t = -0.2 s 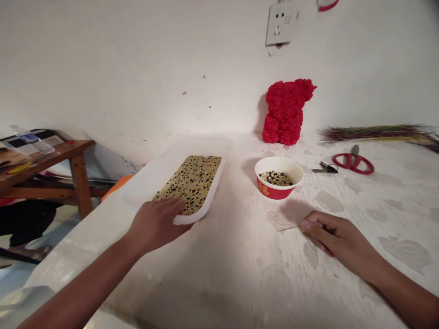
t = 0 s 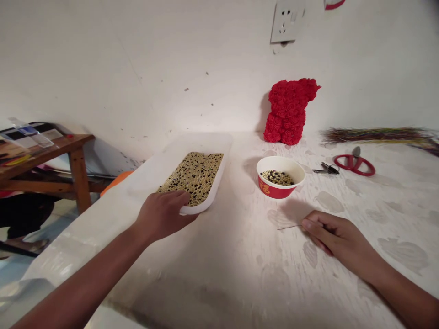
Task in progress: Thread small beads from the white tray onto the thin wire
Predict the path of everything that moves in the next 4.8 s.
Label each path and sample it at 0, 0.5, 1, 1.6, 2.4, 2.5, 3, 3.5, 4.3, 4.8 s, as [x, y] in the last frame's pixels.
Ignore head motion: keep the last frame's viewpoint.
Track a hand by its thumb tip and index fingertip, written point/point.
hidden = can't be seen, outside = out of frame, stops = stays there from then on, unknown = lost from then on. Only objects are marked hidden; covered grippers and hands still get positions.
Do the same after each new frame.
left hand: [192, 211]/[177, 214] [195, 212]/[181, 213] [201, 207]/[185, 209] [203, 206]/[186, 206] [201, 208]/[184, 210] stops

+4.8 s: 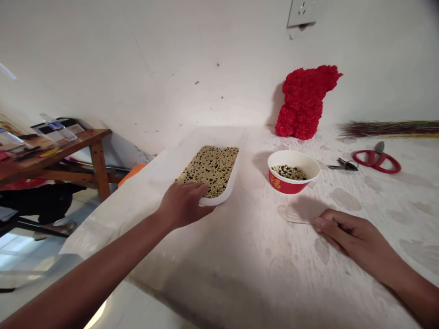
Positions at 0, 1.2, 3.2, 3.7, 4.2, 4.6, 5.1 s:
short thin wire: [305, 223] hidden hidden hidden [310, 231] [306, 223] [301, 225]
left hand: [214, 201]/[199, 201] [258, 263]/[255, 261] [211, 195]/[217, 196] [216, 190]/[212, 195] [194, 185]/[192, 190] [254, 251]/[252, 258] [281, 236]/[280, 240]

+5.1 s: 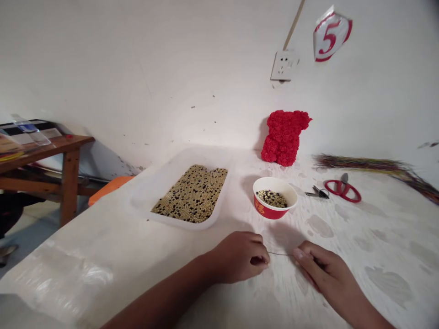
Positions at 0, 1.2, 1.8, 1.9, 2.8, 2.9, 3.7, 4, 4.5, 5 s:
short thin wire: [284, 255] [286, 255] [287, 255] [286, 255] [287, 250] [287, 254] [288, 252] [290, 247] [287, 250] [289, 258]
small pale yellow bead: hidden [267, 249] [268, 249] [267, 249] [268, 245] [268, 246] [276, 249] [278, 243] [274, 246] [274, 252]
left hand: [266, 267]/[265, 271] [269, 252]/[265, 254] [269, 252]/[265, 254] [270, 252]/[265, 254] [272, 250]/[267, 252] [273, 252]/[267, 253] [270, 250]/[265, 250] [263, 237]/[261, 240] [271, 248]/[267, 248] [272, 253]/[268, 257]
right hand: [295, 248]/[313, 276] [293, 254]/[307, 273] [293, 255]/[307, 274] [293, 255]/[306, 274] [294, 249]/[308, 271] [292, 250]/[306, 271] [296, 248]/[297, 265] [298, 243]/[299, 260] [294, 245]/[300, 267] [292, 256]/[291, 250]

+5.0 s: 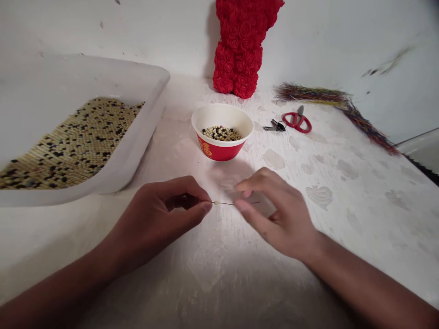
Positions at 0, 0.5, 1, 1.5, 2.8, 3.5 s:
short thin wire: [233, 204] [219, 185] [220, 185] [216, 190] [221, 196] [223, 200]
left hand: [212, 205]/[207, 210] [201, 190]/[195, 196] [196, 185]/[194, 199] [202, 189]/[198, 199] [204, 197]/[206, 192] [202, 198]/[213, 195]
right hand: [237, 201]/[236, 195] [258, 198]/[254, 197] [283, 136]/[269, 114] [230, 196]/[236, 210] [236, 202]/[241, 216] [236, 205]/[244, 219]

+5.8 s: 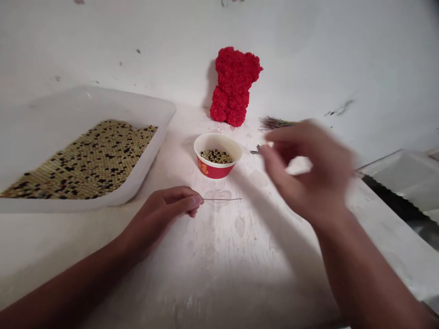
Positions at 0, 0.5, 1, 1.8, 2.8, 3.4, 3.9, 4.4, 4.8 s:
short thin wire: [222, 199] [215, 203] [227, 210] [218, 215] [217, 211] [211, 223] [224, 217] [224, 220] [223, 223]
left hand: [201, 198]/[196, 216] [202, 201]/[196, 215] [207, 209]/[213, 209] [211, 215]/[205, 213] [208, 208]/[198, 223] [208, 219]/[198, 235] [207, 212]/[200, 227] [208, 213]/[203, 226] [205, 215]/[202, 228]

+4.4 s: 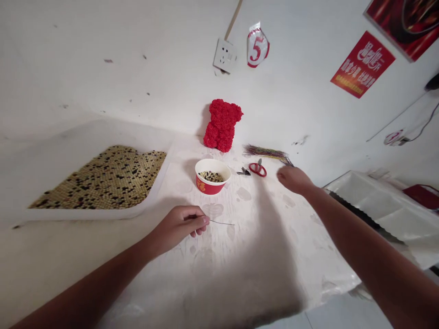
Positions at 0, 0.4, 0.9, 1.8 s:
left hand: [209, 217]/[204, 229] [207, 219]/[204, 230] [210, 221]/[206, 232] [201, 240]/[209, 235]
right hand: [277, 177]/[280, 179] [217, 159]/[218, 165] [221, 167]/[220, 172] [227, 229]/[239, 241]

